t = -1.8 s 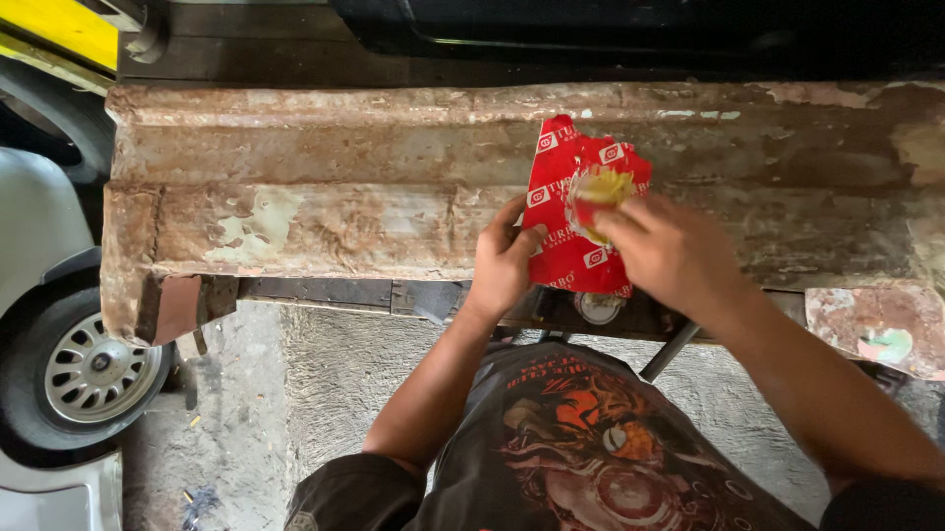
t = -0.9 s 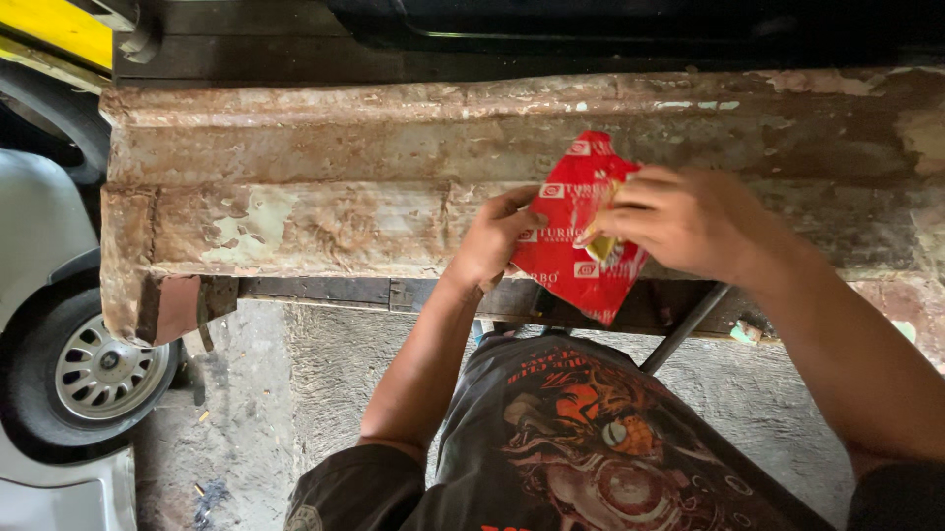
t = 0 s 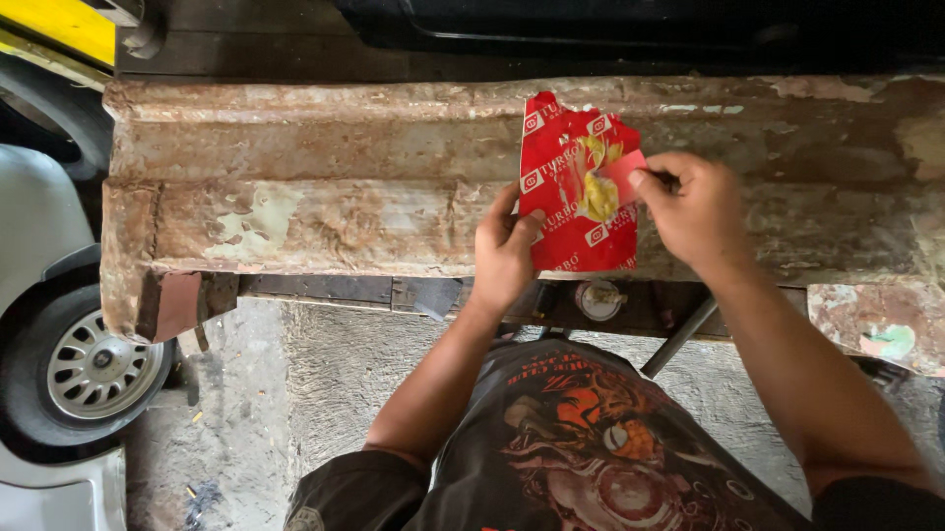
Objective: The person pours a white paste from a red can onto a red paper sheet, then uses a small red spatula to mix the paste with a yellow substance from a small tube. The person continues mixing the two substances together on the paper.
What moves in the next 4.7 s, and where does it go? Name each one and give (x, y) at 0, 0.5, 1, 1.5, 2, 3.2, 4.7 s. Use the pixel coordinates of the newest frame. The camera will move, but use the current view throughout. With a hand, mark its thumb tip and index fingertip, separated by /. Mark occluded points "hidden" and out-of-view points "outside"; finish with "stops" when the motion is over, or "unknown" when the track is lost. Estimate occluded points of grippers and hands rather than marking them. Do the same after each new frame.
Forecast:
red printed paper sheet: (579, 189) (585, 191) (572, 188) (570, 189) (573, 192) (585, 220) (580, 196)
small red spatula: (623, 177) (634, 159) (587, 212) (590, 216) (585, 210) (616, 180) (627, 182)
left hand: (539, 213)/(536, 179) (548, 218)/(540, 184) (531, 216)/(530, 181) (527, 221)/(524, 185) (528, 222)/(530, 184) (537, 238)/(542, 202) (525, 219)/(532, 189)
right hand: (636, 176)/(639, 171) (652, 159)/(649, 159) (607, 231)/(595, 222) (608, 239)/(596, 229) (607, 232)/(593, 220) (628, 176)/(638, 169) (646, 191)/(656, 188)

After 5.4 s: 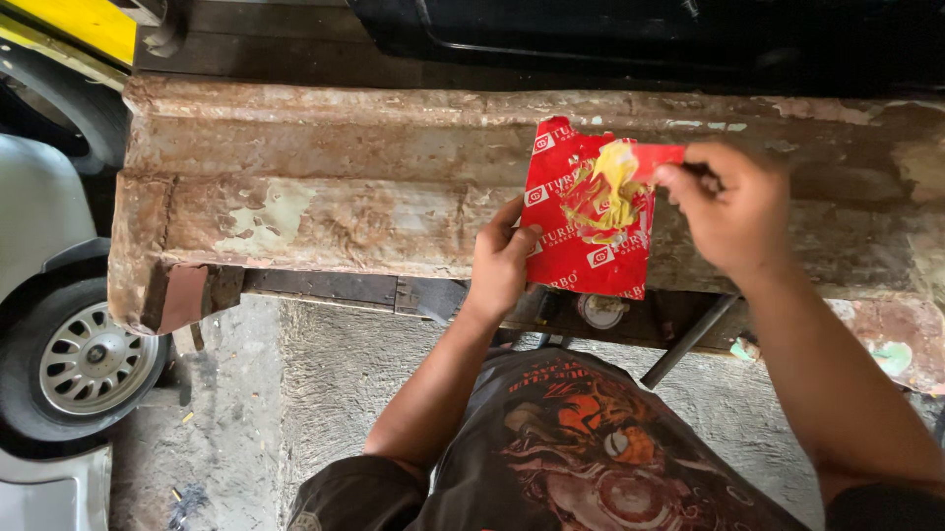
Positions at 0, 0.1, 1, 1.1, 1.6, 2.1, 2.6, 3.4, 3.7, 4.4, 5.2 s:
red printed paper sheet: (586, 209) (585, 206) (578, 231) (581, 241) (592, 245) (591, 221) (594, 217) (592, 233) (590, 226) (586, 224) (582, 227)
small red spatula: (651, 161) (654, 154) (620, 223) (615, 236) (613, 219) (617, 188) (628, 183) (630, 223) (629, 218) (623, 219) (609, 196)
left hand: (534, 227)/(539, 196) (532, 226)/(536, 195) (539, 249)/(537, 218) (543, 256)/(545, 225) (550, 256)/(554, 224) (550, 238)/(553, 206) (552, 240)/(551, 207) (540, 240)/(550, 212) (542, 240)/(545, 210) (541, 238)/(542, 206) (537, 246)/(541, 211)
right hand: (665, 170)/(672, 163) (669, 164)/(673, 153) (628, 226)/(626, 214) (616, 234)/(618, 223) (637, 232)/(633, 214) (624, 222)/(610, 199) (643, 190)/(642, 174) (656, 227)/(646, 219) (661, 229)/(647, 211) (638, 223)/(638, 188) (625, 199)/(624, 183)

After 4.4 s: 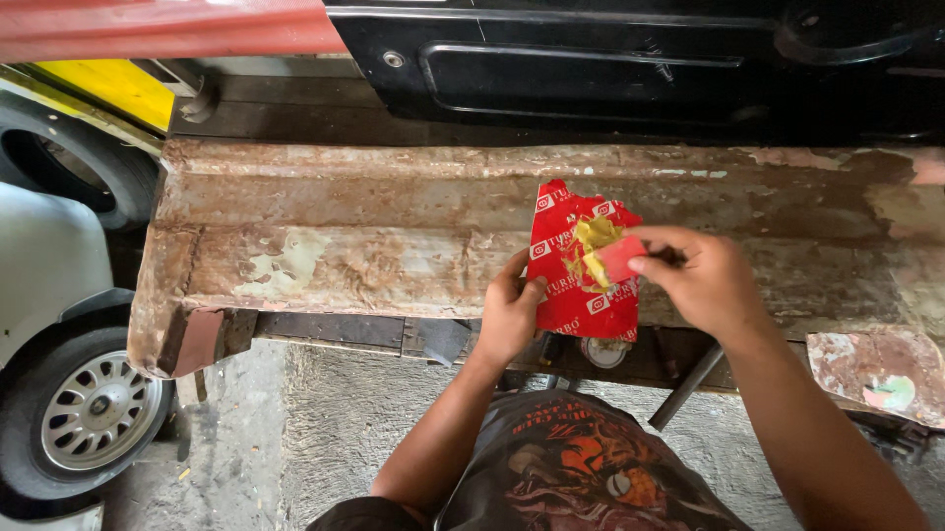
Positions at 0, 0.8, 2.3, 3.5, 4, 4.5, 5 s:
red printed paper sheet: (583, 265) (580, 269) (582, 269) (576, 262) (566, 253) (575, 258) (578, 258)
small red spatula: (617, 260) (603, 239) (601, 237) (601, 238) (587, 262) (622, 225) (659, 204)
right hand: (631, 263)/(629, 231) (618, 241)/(616, 227) (611, 233)/(609, 220) (614, 239)/(611, 227) (592, 273)/(586, 263) (643, 227)/(643, 211) (678, 199)/(678, 183)

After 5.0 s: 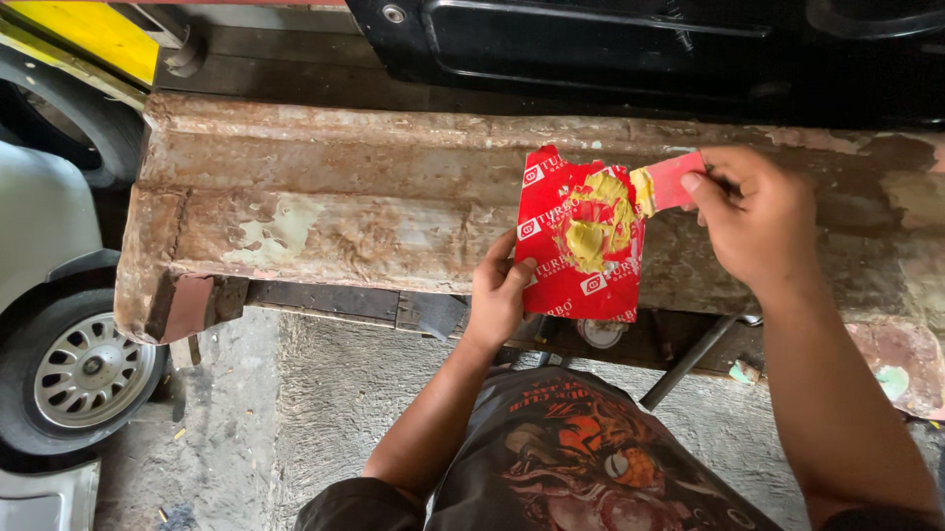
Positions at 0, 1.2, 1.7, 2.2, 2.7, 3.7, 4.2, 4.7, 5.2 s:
red printed paper sheet: (580, 236) (584, 227) (582, 225) (589, 229) (584, 233) (574, 228) (583, 219) stops
small red spatula: (669, 183) (651, 203) (676, 173) (611, 221) (610, 214) (651, 202) (655, 217) (649, 216) (649, 211)
left hand: (531, 260)/(532, 227) (533, 257)/(531, 224) (534, 255)/(525, 222) (546, 258)/(542, 223) (544, 258)/(540, 223) (522, 246)/(529, 218) (534, 235)/(542, 213) stops
right hand: (689, 178)/(690, 162) (665, 202)/(664, 184) (690, 170)/(696, 159) (631, 214)/(632, 193) (620, 215)/(614, 204) (664, 213)/(675, 194) (674, 223)/(671, 213) (684, 234)/(671, 212) (667, 227)/(658, 200)

